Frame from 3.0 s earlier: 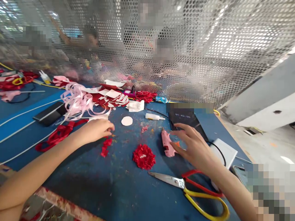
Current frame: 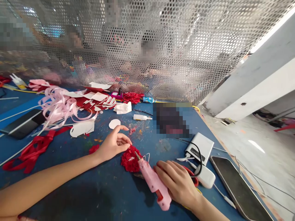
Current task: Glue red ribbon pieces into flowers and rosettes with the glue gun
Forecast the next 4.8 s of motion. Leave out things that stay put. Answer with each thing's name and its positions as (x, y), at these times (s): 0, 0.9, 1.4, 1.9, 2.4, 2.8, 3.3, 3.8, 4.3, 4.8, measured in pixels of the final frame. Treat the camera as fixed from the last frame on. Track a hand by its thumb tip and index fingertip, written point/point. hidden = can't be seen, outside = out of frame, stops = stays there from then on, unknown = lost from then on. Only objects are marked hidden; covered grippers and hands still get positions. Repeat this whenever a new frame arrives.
pink hot glue gun: (154, 183) (152, 181) (152, 181) (157, 158) (152, 151) stops
small red ribbon petal: (131, 146) (133, 149) (133, 149) (132, 148) (138, 160) (138, 164) (137, 164) (136, 164) (137, 164) (134, 153)
left hand: (130, 145)/(127, 132) (132, 149)/(130, 135) (131, 148)/(130, 136) (131, 147)/(130, 134) (137, 160)/(133, 143) (137, 163)/(133, 146) (138, 166)/(135, 151) (135, 162)/(134, 150) (134, 165)/(135, 152) (132, 154)/(132, 146)
right hand: (163, 173)/(154, 169) (158, 171)/(152, 170) (158, 170)/(153, 169) (167, 161)/(158, 152) (144, 167)/(143, 167) (143, 173)/(140, 172) (138, 168)/(141, 163) (137, 166)/(136, 168) (141, 161)/(139, 164) (147, 155)/(145, 155)

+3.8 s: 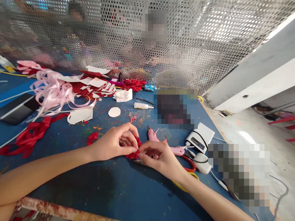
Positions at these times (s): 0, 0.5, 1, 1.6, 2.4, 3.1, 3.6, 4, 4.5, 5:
pink hot glue gun: (155, 139) (155, 139) (155, 139) (156, 145) (152, 153) (149, 154) (170, 135) (169, 127) stops
small red ribbon petal: (138, 152) (139, 151) (135, 141) (132, 137) (130, 134) (131, 135) (132, 137) (135, 141) stops
left hand: (137, 149)/(136, 138) (135, 152)/(137, 140) (133, 142)/(134, 134) (130, 137)/(131, 132) (128, 134)/(128, 129) (128, 136)/(129, 132) (129, 138)/(131, 136) (133, 140)/(135, 143) (134, 142)/(136, 144) (134, 141)/(135, 141)
right hand: (139, 154)/(137, 155) (143, 149)/(141, 152) (149, 143)/(147, 143) (167, 150)/(158, 142) (157, 152)/(154, 154) (153, 152)/(155, 157) (166, 140)/(169, 142) (176, 127)/(179, 134) (165, 131)/(171, 131) (167, 130)/(168, 130)

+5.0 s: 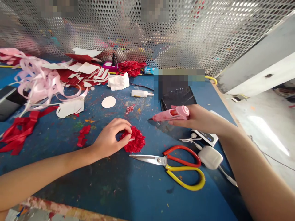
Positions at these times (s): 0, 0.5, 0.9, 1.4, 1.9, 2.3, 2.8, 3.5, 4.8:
pink hot glue gun: (171, 115) (159, 130) (153, 133) (151, 134) (151, 132) (154, 129) (158, 122) (168, 113) (168, 117)
left hand: (129, 134)/(131, 134) (129, 154)/(133, 126) (128, 150)/(133, 126) (128, 150)/(133, 127) (128, 150)/(133, 128) (127, 151)/(134, 136) (127, 150)/(133, 131) stops
right hand: (169, 121)/(171, 121) (158, 136)/(166, 137) (152, 137)/(161, 139) (151, 139)/(159, 140) (150, 137)/(158, 140) (153, 136)/(166, 136) (155, 128)/(164, 133) (166, 117)/(175, 123) (140, 137)/(137, 138)

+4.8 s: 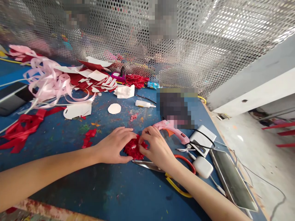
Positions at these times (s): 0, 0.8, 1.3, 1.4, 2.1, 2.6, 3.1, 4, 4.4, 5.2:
pink hot glue gun: (170, 128) (170, 128) (170, 128) (170, 128) (170, 123) (164, 125) (162, 124) (162, 124) (162, 124) (166, 145)
small red ribbon petal: hidden hidden hidden hidden hidden hidden (93, 132) (86, 127) (89, 126) (136, 124)
left hand: (132, 156)/(138, 139) (132, 155)/(138, 138) (130, 156)/(138, 139) (130, 156)/(138, 139) (129, 154)/(138, 134) (116, 130)/(118, 129) (94, 131)/(91, 135) (85, 126)/(87, 126) (88, 125)/(91, 126) (136, 123)/(137, 123)
right hand: (143, 144)/(140, 145) (145, 146)/(136, 147) (162, 133)/(151, 133) (172, 125)/(166, 123) (171, 127)/(176, 124) (158, 130)/(153, 122) (157, 129)/(154, 124) (155, 129)/(154, 129) (154, 129)/(154, 126) (162, 144)/(159, 139)

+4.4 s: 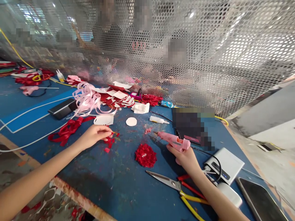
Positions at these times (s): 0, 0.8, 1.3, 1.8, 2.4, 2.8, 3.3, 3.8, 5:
pink hot glue gun: (175, 141) (178, 159) (173, 160) (173, 159) (171, 163) (171, 164) (169, 161) (171, 142) (171, 142)
small red ribbon petal: (113, 133) (150, 137) (148, 136) (148, 139) (149, 141) (150, 142) (149, 140) (154, 149) (154, 153)
left hand: (113, 132)/(113, 134) (150, 136)/(151, 137) (148, 136)/(146, 135) (148, 138)/(147, 137) (149, 140)/(146, 131) (149, 141)/(147, 132) (149, 139)/(146, 130) (153, 148)/(151, 136) (153, 152)/(152, 140)
right hand: (167, 144)/(167, 142) (174, 159)/(172, 153) (172, 160)/(167, 154) (173, 159)/(168, 154) (174, 158)/(168, 157) (173, 158)/(169, 160) (172, 158)/(169, 159) (171, 153)/(170, 150) (154, 152)/(155, 154)

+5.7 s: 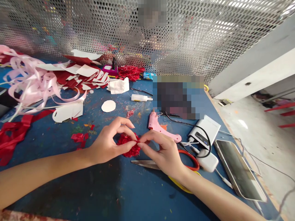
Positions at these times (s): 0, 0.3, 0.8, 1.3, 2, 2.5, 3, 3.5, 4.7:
pink hot glue gun: (158, 126) (158, 126) (158, 126) (158, 126) (158, 126) (158, 126) (158, 126) (158, 126) (158, 135)
small red ribbon petal: (138, 142) (137, 145) (136, 152) (132, 129) (118, 118) (117, 122) (108, 129) stops
small red ribbon petal: (92, 127) (92, 127) (92, 127) (92, 127) hidden hidden hidden (89, 125) (109, 114)
left hand: (134, 141)/(132, 129) (133, 144)/(132, 133) (132, 147)/(135, 150) (129, 130)/(129, 126) (118, 116)/(119, 115) (119, 119)/(128, 114) (121, 119)/(126, 120) (88, 123)/(91, 122) (111, 111)/(111, 107)
right hand: (140, 142)/(140, 144) (141, 143)/(139, 146) (138, 149)/(140, 154) (144, 142)/(142, 142) (154, 135)/(152, 137) (152, 136)/(149, 137) (151, 136)/(148, 138) (161, 125)/(162, 121) (169, 134)/(160, 125)

